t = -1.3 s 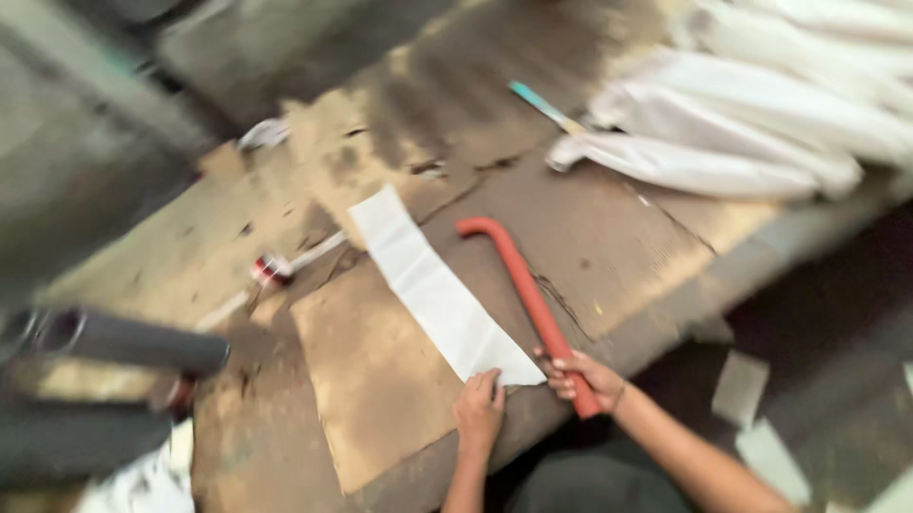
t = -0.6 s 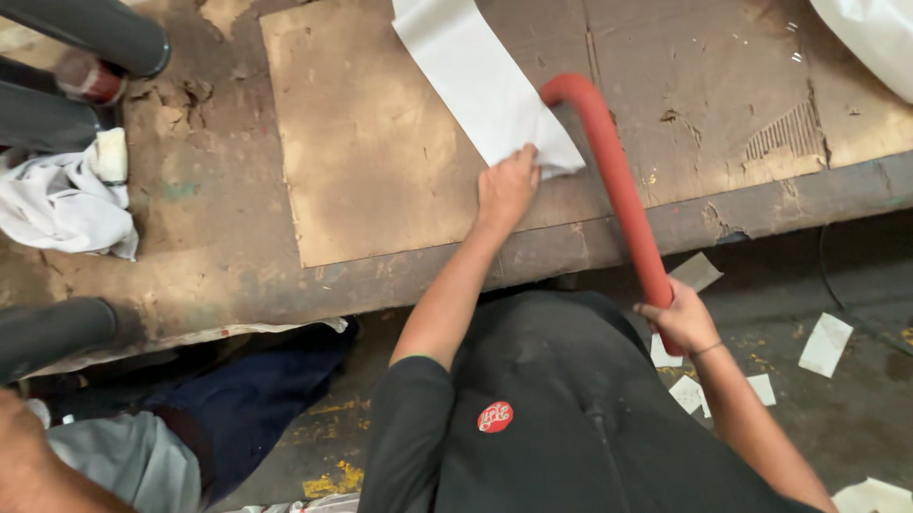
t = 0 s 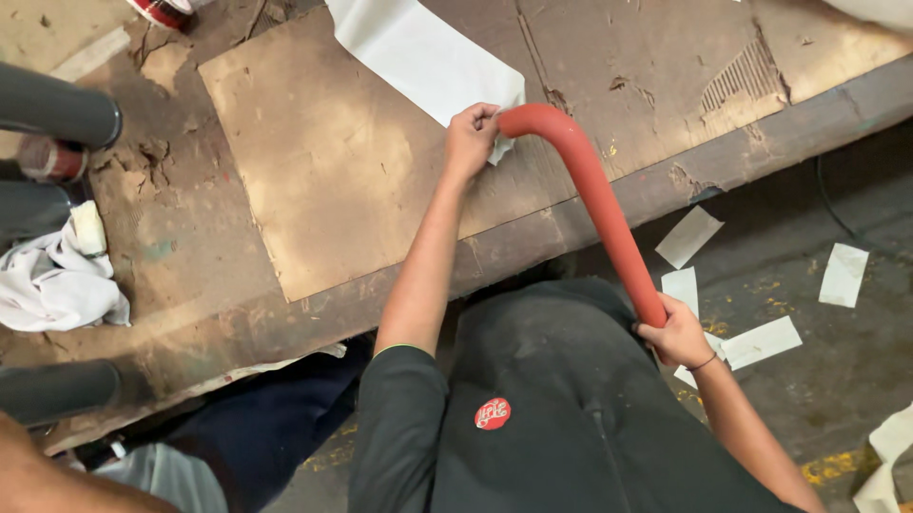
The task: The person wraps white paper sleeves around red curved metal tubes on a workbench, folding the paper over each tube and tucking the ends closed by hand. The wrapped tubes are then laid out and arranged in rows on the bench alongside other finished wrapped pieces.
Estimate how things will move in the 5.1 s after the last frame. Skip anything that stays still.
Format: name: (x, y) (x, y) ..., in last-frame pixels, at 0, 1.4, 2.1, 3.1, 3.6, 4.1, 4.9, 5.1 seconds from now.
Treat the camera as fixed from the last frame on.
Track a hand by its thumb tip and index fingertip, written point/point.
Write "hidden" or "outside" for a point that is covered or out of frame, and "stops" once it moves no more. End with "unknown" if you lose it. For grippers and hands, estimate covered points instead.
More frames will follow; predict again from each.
red curved metal tube: (596, 192) (600, 268) hidden hidden hidden hidden hidden hidden
white paper sleeve: (425, 60) (478, 89) (472, 133) (477, 141) (448, 104) (484, 148) (511, 183) (510, 189)
left hand: (507, 107)/(511, 107) (574, 230)/(582, 215) (528, 245)/(543, 207) (514, 228)/(543, 180) (510, 190)/(527, 152) (539, 214)/(546, 161) (370, 83)/(341, 81) (372, 91)/(361, 102)
right hand: (633, 326)/(633, 305) (662, 255)/(607, 247) (582, 280)/(586, 235) (608, 270)/(610, 255) (521, 225)/(544, 196) (608, 284)/(629, 257) (630, 279)/(644, 259) (630, 273)/(644, 251)

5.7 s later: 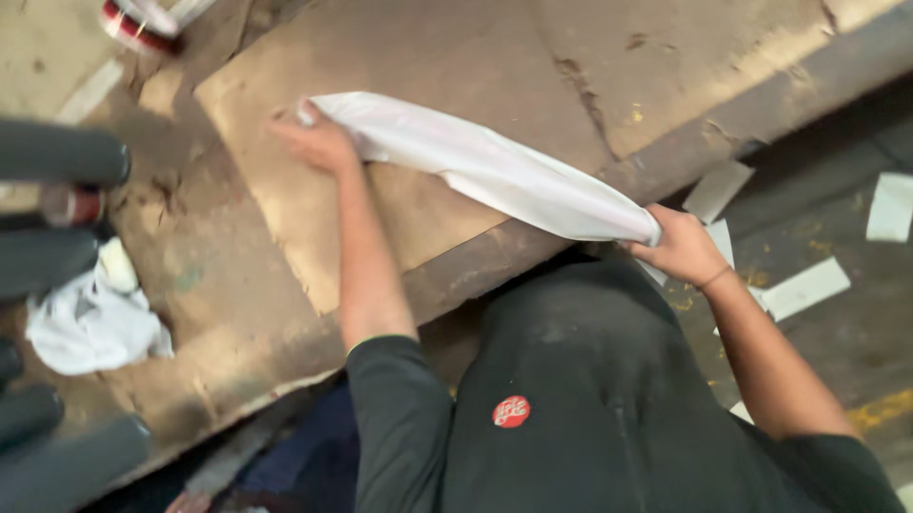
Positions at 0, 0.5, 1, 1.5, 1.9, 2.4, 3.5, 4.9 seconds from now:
white paper sleeve: (482, 164) (498, 168) (476, 163) (473, 156) (475, 150) (474, 145) (453, 143) (477, 151)
left hand: (290, 82)/(253, 99) (610, 251)/(626, 177) (594, 249)/(616, 188) (607, 244)/(633, 198) (619, 218)/(624, 205) (623, 210)/(628, 189) (596, 207)/(599, 190) (400, 199)/(412, 168)
right hand: (622, 247)/(633, 219) (729, 218)/(730, 210) (640, 254)/(649, 226) (626, 243)/(635, 230) (649, 240)/(661, 232) (690, 231)/(676, 213) (622, 197)/(638, 189) (663, 258)/(624, 232)

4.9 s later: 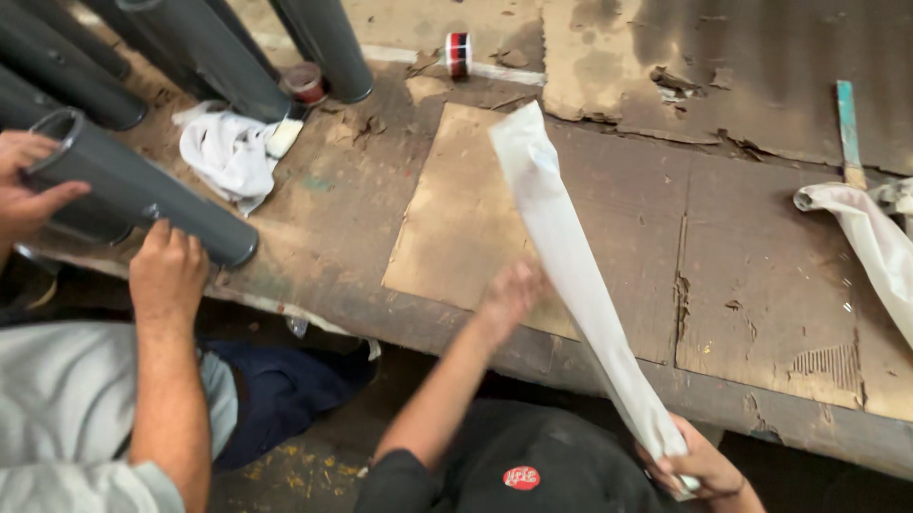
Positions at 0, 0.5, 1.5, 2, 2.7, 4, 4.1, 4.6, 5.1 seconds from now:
white paper sleeve: (582, 285) (566, 303) (738, 252) (752, 292) (715, 293) (682, 375) (685, 382) (693, 378) (622, 373)
left hand: (526, 267)/(542, 257) (401, 218)/(406, 213) (835, 333)/(820, 153) (715, 329)/(776, 264) (704, 326)/(793, 249) (697, 401)/(717, 352) (688, 404)/(726, 374) (663, 401)/(671, 397) (660, 459)/(661, 452)
right hand: (665, 466)/(639, 427) (709, 305)/(683, 310) (713, 287)/(717, 286) (699, 334)/(734, 316) (683, 345)/(700, 314) (663, 389)/(688, 385) (670, 401)/(681, 391) (753, 453)/(749, 418) (579, 358)/(591, 299)

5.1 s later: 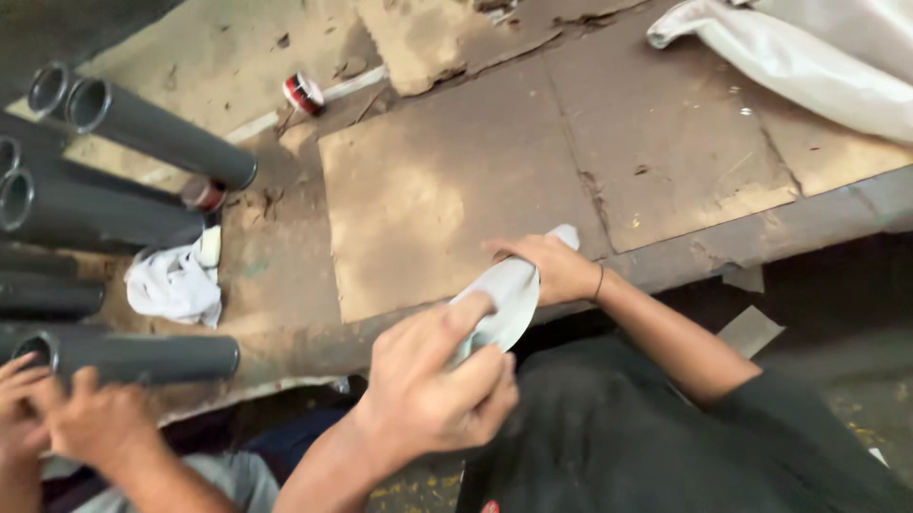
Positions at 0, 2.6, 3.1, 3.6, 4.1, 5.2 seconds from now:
teal-bladed knife: hidden hidden (574, 131) (565, 270) (539, 309) (492, 101)
left hand: (505, 360)/(487, 356) (534, 239)/(499, 228) (523, 232)/(501, 225) outside outside (743, 353)/(745, 347)

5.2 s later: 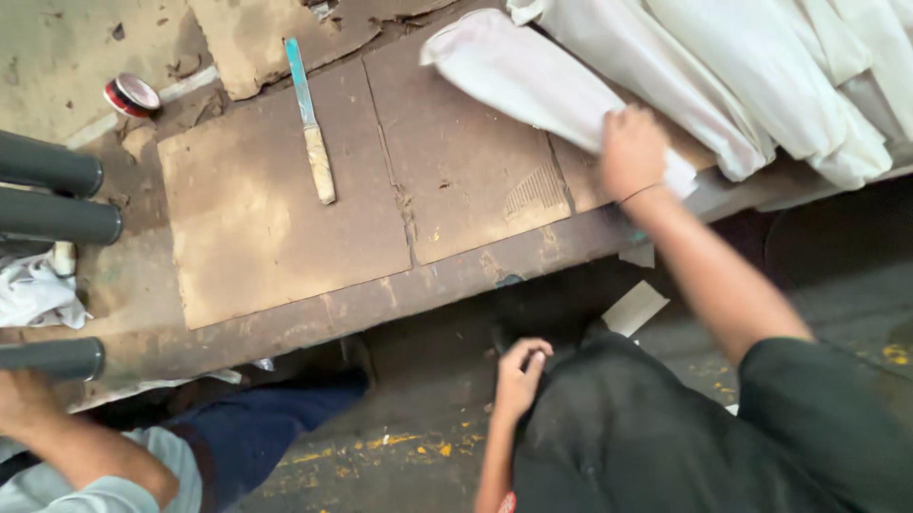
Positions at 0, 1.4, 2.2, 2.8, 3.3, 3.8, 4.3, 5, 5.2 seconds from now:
paper-wrapped tube: (549, 88) (355, 180) stops
paper-wrapped tube: (663, 78) (529, 111) (423, 140) (403, 175) stops
paper-wrapped tube: (763, 78) (763, 78) (539, 105) (421, 129) stops
paper-wrapped tube: hidden (647, 44) (647, 44) (647, 44) (642, 40) (572, 105) (447, 127) (446, 147) (446, 147)
paper-wrapped tube: hidden hidden (746, 64) (746, 64) (716, 70) (616, 77) (474, 92) (470, 112) (470, 112)
paper-wrapped tube: hidden hidden hidden outside outside outside outside (622, 53) (577, 82)
left hand: (543, 352)/(547, 347) (544, 190)/(530, 145) (447, 201)/(437, 175) (496, 210)/(477, 185) (731, 152)/(739, 90) (610, 203)/(603, 186) (498, 196)/(469, 169) (654, 155)/(642, 124) (642, 147)/(631, 128)
right hand: (603, 147)/(611, 128) (552, 169)/(571, 135) (535, 152)/(566, 146) (676, 104)/(738, 66) (771, 173)/(803, 135) (648, 160)/(656, 101) (550, 131)/(550, 79) (642, 167)/(662, 129) (639, 176)/(643, 131)

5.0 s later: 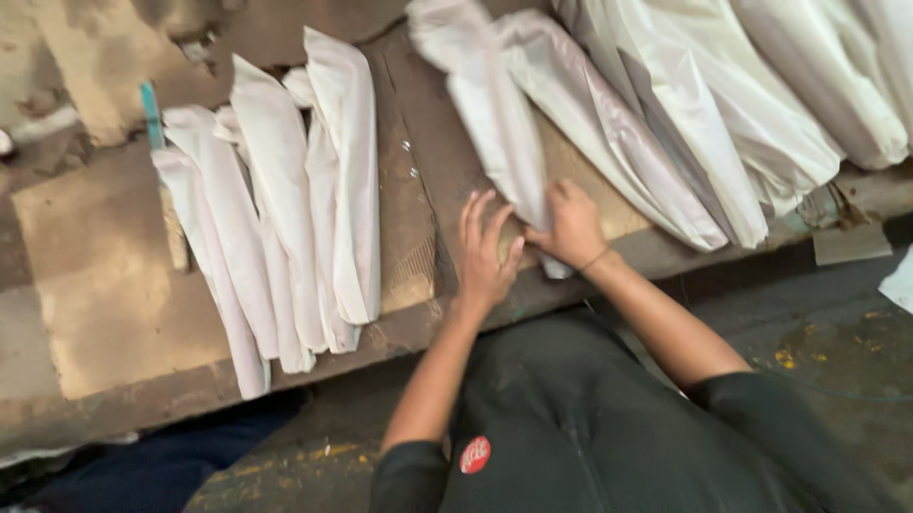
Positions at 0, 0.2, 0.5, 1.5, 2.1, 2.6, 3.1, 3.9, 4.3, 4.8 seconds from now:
paper-wrapped tube: (496, 128) (447, 163) (415, 165) (376, 153) stops
paper-wrapped tube: (611, 135) (611, 135) (590, 122) (421, 152) stops
paper-wrapped tube: (692, 121) (692, 121) (692, 121) (626, 116) (640, 102) (551, 130) (243, 207) (259, 237) stops
paper-wrapped tube: hidden hidden hidden (690, 135) (610, 126) (500, 132) (312, 192) stops
paper-wrapped tube: hidden hidden hidden (666, 81) (666, 81) (666, 81) (666, 81) (632, 89) (357, 164) (343, 150)
paper-wrapped tube: hidden hidden hidden hidden hidden hidden hidden (726, 63) (726, 63) (789, 74)
left hand: (524, 238)/(513, 206) (517, 225)/(509, 203) (449, 236)/(453, 215) (499, 261)/(498, 242) (527, 248)/(527, 230) (546, 260)/(515, 213) (327, 310)/(296, 290) (526, 272)/(526, 255) (506, 269)/(469, 220) (472, 259)/(451, 228)
right hand: (526, 234)/(544, 198) (517, 250)/(521, 206) (603, 189)/(642, 134) (628, 196)/(657, 170) (628, 180)/(689, 122) (538, 195)/(544, 183) (588, 106)/(654, 12) (633, 146)/(681, 101) (441, 229)/(435, 182) (715, 82)/(767, 49)

